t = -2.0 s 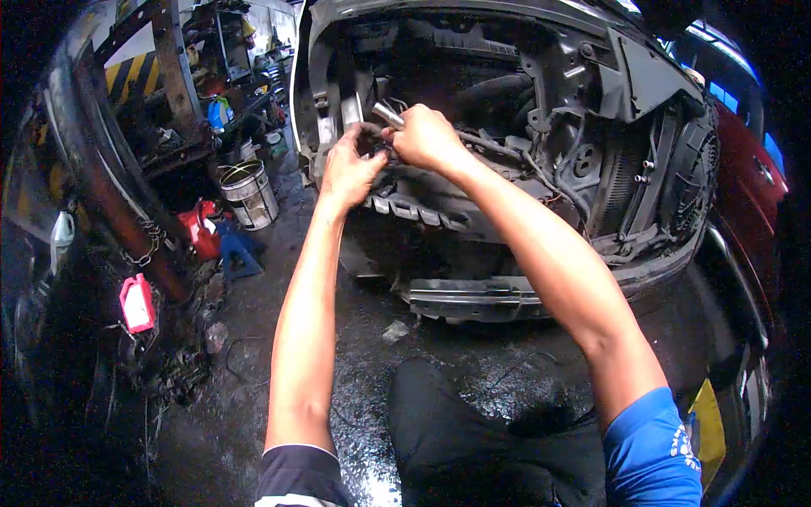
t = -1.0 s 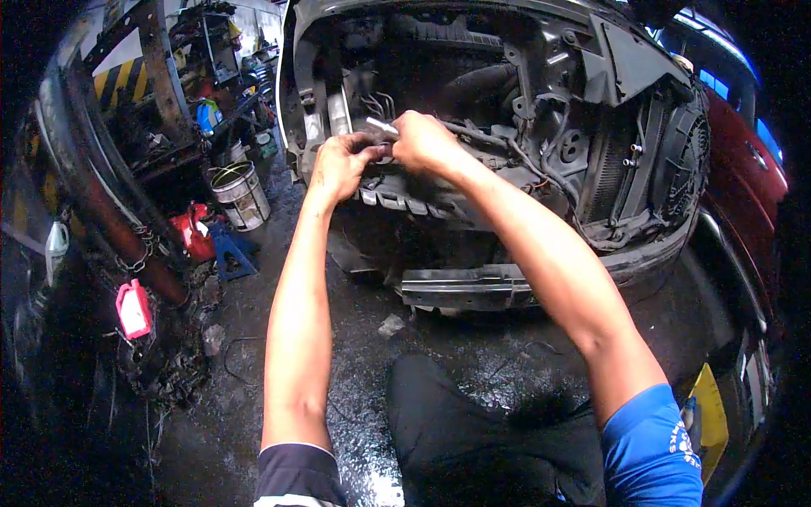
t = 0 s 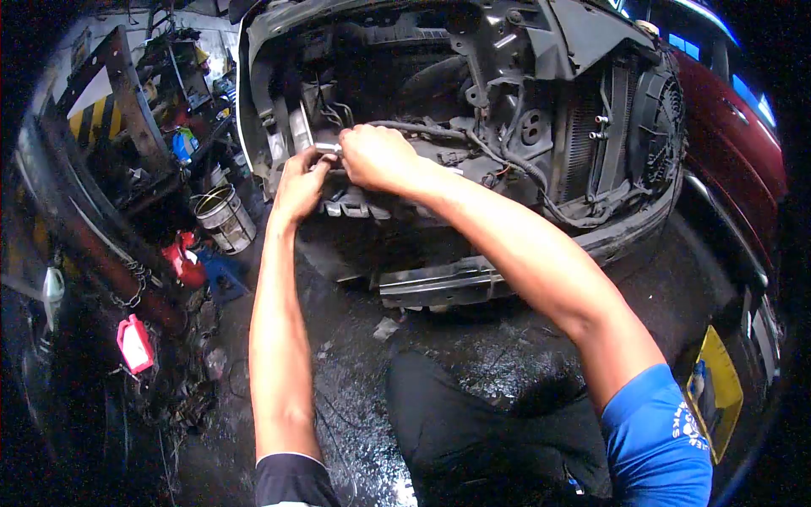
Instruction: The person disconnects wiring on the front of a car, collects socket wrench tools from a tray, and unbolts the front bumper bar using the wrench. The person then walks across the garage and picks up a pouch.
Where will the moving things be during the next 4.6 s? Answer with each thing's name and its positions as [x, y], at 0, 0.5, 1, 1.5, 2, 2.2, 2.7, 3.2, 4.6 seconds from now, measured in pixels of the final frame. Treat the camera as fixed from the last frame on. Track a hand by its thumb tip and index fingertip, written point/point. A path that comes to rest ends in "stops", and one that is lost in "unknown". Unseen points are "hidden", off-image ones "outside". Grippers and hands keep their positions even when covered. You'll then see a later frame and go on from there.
steel socket extension bar: [378, 157] [383, 152] [374, 155] [377, 161] [388, 166] [395, 173] [395, 173] [459, 140] [608, 314]
green wiring connector: [332, 161] [337, 169] hidden hidden hidden hidden hidden [359, 151] [359, 151]
left hand: [333, 160]/[332, 156] [352, 174]/[346, 154] [351, 178]/[345, 159] [345, 170]/[345, 153] [343, 167]/[343, 150] [345, 167]/[344, 149] [342, 173]/[343, 154] [357, 173]/[336, 136] [397, 265]/[397, 259]
right hand: [350, 160]/[356, 152] [347, 156]/[359, 152] [343, 162]/[357, 154] [345, 156]/[361, 160] [336, 162]/[353, 159] [340, 162]/[364, 173] [340, 161]/[349, 157] [429, 140]/[434, 152] [613, 273]/[600, 276]

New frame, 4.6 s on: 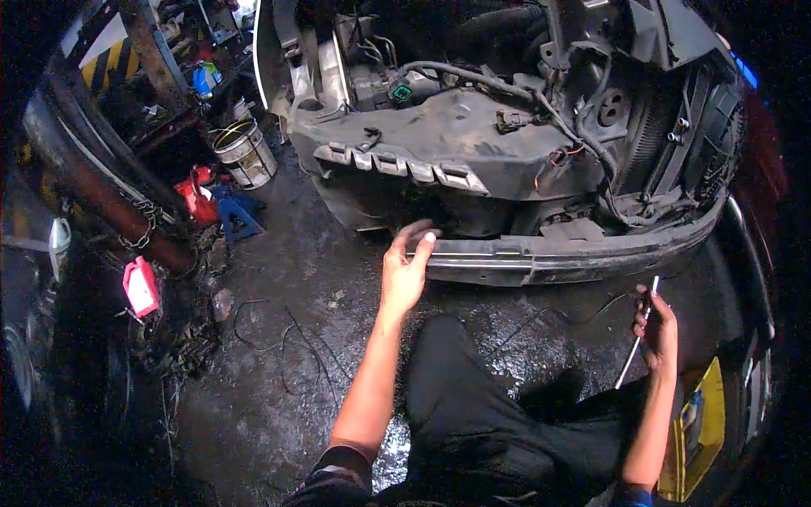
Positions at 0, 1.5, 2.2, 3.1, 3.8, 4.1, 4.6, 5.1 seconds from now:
steel socket extension bar: [640, 332] [635, 369] [651, 425] hidden hidden hidden hidden hidden
left hand: [431, 234]/[431, 226] [417, 236]/[412, 230] [620, 392]/[616, 381] [724, 338]/[720, 340] [762, 222]/[753, 218] [771, 234]/[764, 229] [776, 297]/[771, 295] [770, 305]/[764, 305]
right hand: [656, 291]/[641, 289] [634, 364]/[628, 368] [656, 415]/[643, 422] unknown

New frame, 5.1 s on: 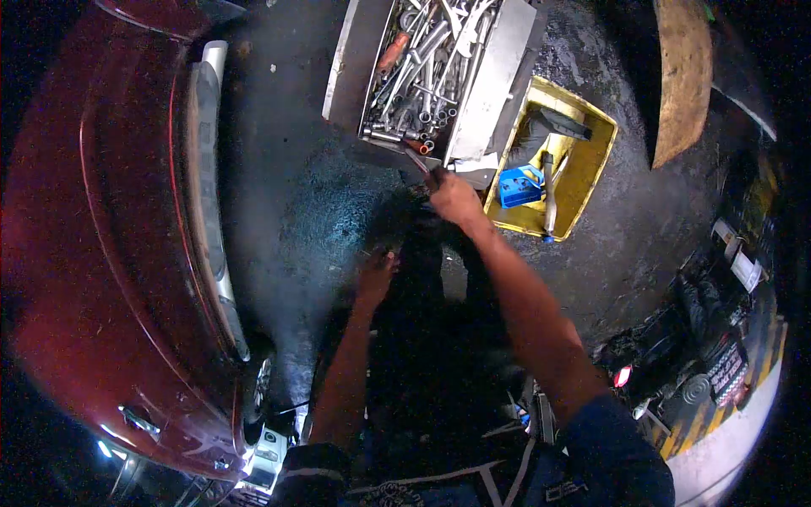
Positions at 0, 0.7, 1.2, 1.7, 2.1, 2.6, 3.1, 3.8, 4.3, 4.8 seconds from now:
steel socket extension bar: [431, 177] [410, 152] [449, 221] [454, 213] [424, 198] [395, 197] [373, 211] [328, 302] [340, 315] [500, 354]
long steel wrench handle: [466, 91] [466, 91] [466, 91] [466, 91] [466, 91] [466, 91] [466, 91] [459, 71] [519, 202] [626, 392]
small steel socket: hidden hidden [376, 128] [374, 126] [369, 166] [364, 168] [349, 189] [313, 266] [329, 275] [529, 324]
left hand: [394, 257]/[389, 249] [363, 183]/[357, 181] [405, 143]/[393, 133] [381, 141]/[388, 135] [384, 163]/[378, 149] [374, 165]/[370, 157] [355, 185]/[354, 180] [312, 266]/[321, 263] [333, 273]/[335, 268] [537, 313]/[537, 320]
right hand: [430, 179]/[436, 180] [395, 141]/[403, 151] [445, 216]/[451, 216] [445, 209]/[447, 195] [416, 196]/[419, 184] [399, 208]/[396, 190] [380, 222]/[375, 213] [458, 67]/[458, 59] [541, 276]/[528, 267] [647, 420]/[647, 400]

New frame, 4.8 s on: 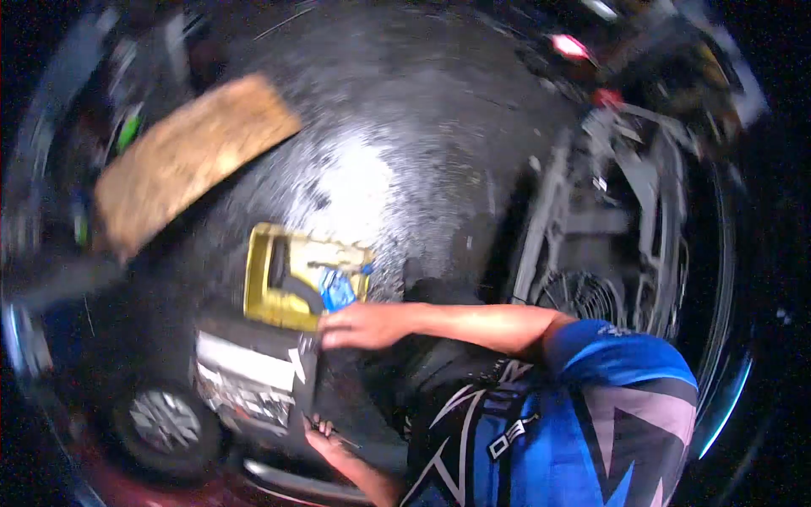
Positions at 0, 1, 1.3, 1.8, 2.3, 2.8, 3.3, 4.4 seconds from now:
steel socket extension bar: [332, 436] outside outside outside [608, 23] [598, 97] [553, 147] [554, 149]
long steel wrench handle: [348, 332] [529, 33] [545, 13] [576, 10] [583, 30] [547, 51] [519, 121] [518, 142]
small steel socket: [310, 420] outside outside outside [614, 24] [612, 104] [568, 155] [568, 152]
left hand: [302, 417]/[307, 415] outside outside outside [616, 26]/[614, 25] [585, 75]/[585, 89] [525, 107]/[524, 114] [518, 136]/[517, 134]
right hand: [328, 344]/[318, 337] outside outside outside [596, 19]/[610, 23] [588, 86]/[588, 93] [542, 139]/[541, 141] [547, 143]/[544, 144]

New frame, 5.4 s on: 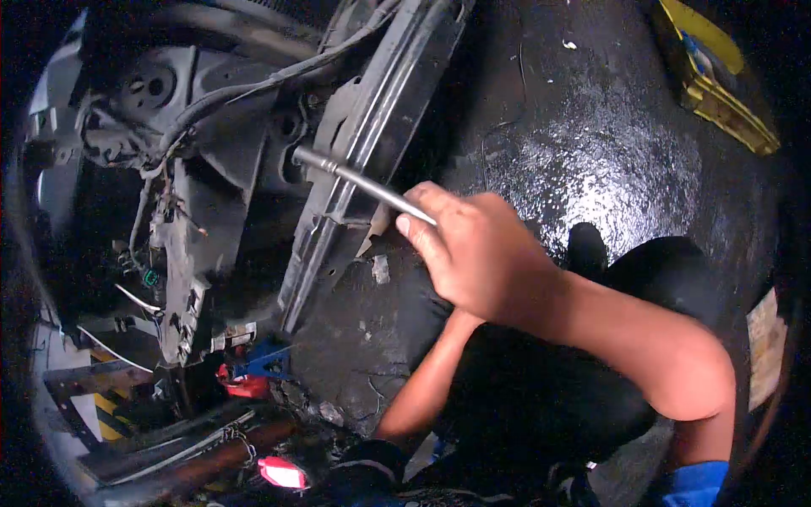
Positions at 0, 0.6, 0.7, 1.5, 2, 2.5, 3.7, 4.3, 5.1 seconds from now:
steel socket extension bar: [380, 193] [375, 126] [380, 124] [381, 109] [410, 116] [550, 153] [459, 209] [452, 213] [449, 212]
long steel wrench handle: [466, 285] [465, 253] [463, 258] [489, 188] [553, 138] [540, 267] [469, 281] [460, 289] [457, 271]
small steel socket: [308, 157] [306, 115] [306, 111] [318, 108] [353, 105] [506, 123] hidden hidden hidden
left hand: [520, 264]/[520, 254] [473, 292]/[458, 271] [465, 315]/[456, 282] [504, 193]/[496, 209] [569, 117]/[571, 133] [521, 300]/[513, 282] [463, 315]/[448, 310] [452, 335]/[431, 325] [467, 278]/[460, 274]
right hand: [414, 227]/[423, 225] [418, 132]/[407, 155] [423, 127]/[406, 150] [408, 127]/[432, 124] [457, 142]/[463, 136] [567, 171]/[561, 157] [470, 211]/[457, 213] [463, 215]/[454, 221] [458, 231]/[458, 227]

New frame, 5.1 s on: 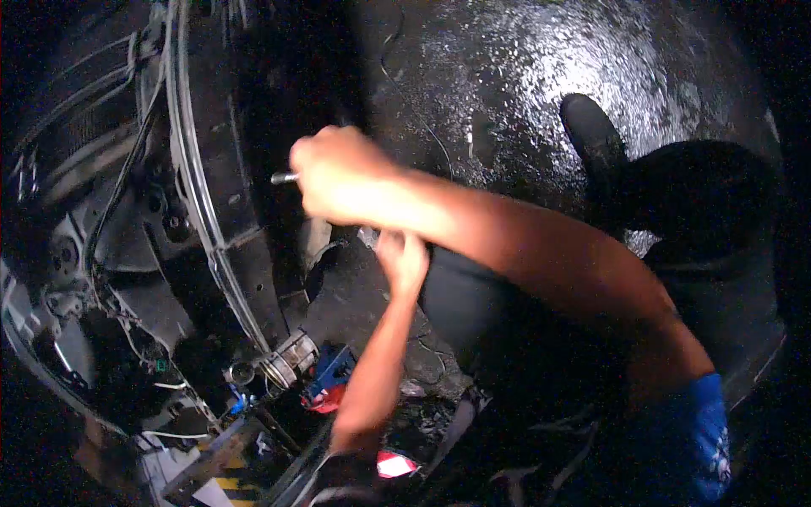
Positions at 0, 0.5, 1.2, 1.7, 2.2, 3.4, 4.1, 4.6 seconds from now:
steel socket extension bar: [294, 177] [314, 146] [285, 123] [287, 119] [278, 119] [322, 97] [297, 123] [290, 175]
long steel wrench handle: [374, 218] [437, 139] [351, 203] [383, 138] outside [378, 218] [154, 407] [152, 347]
small steel socket: hidden hidden hidden hidden hidden [275, 87] [250, 134] hidden
left hand: [406, 214]/[404, 212] [479, 113]/[482, 124] [366, 256]/[375, 219] [406, 146]/[420, 169] outside [385, 252]/[375, 259] [175, 429]/[164, 427] [164, 378]/[158, 370]
right hand: [314, 189]/[318, 182] [346, 151]/[341, 143] [271, 104]/[271, 117] [295, 113]/[300, 106] [301, 113]/[301, 107] [338, 101]/[330, 113] [309, 115]/[324, 131] [296, 172]/[318, 180]

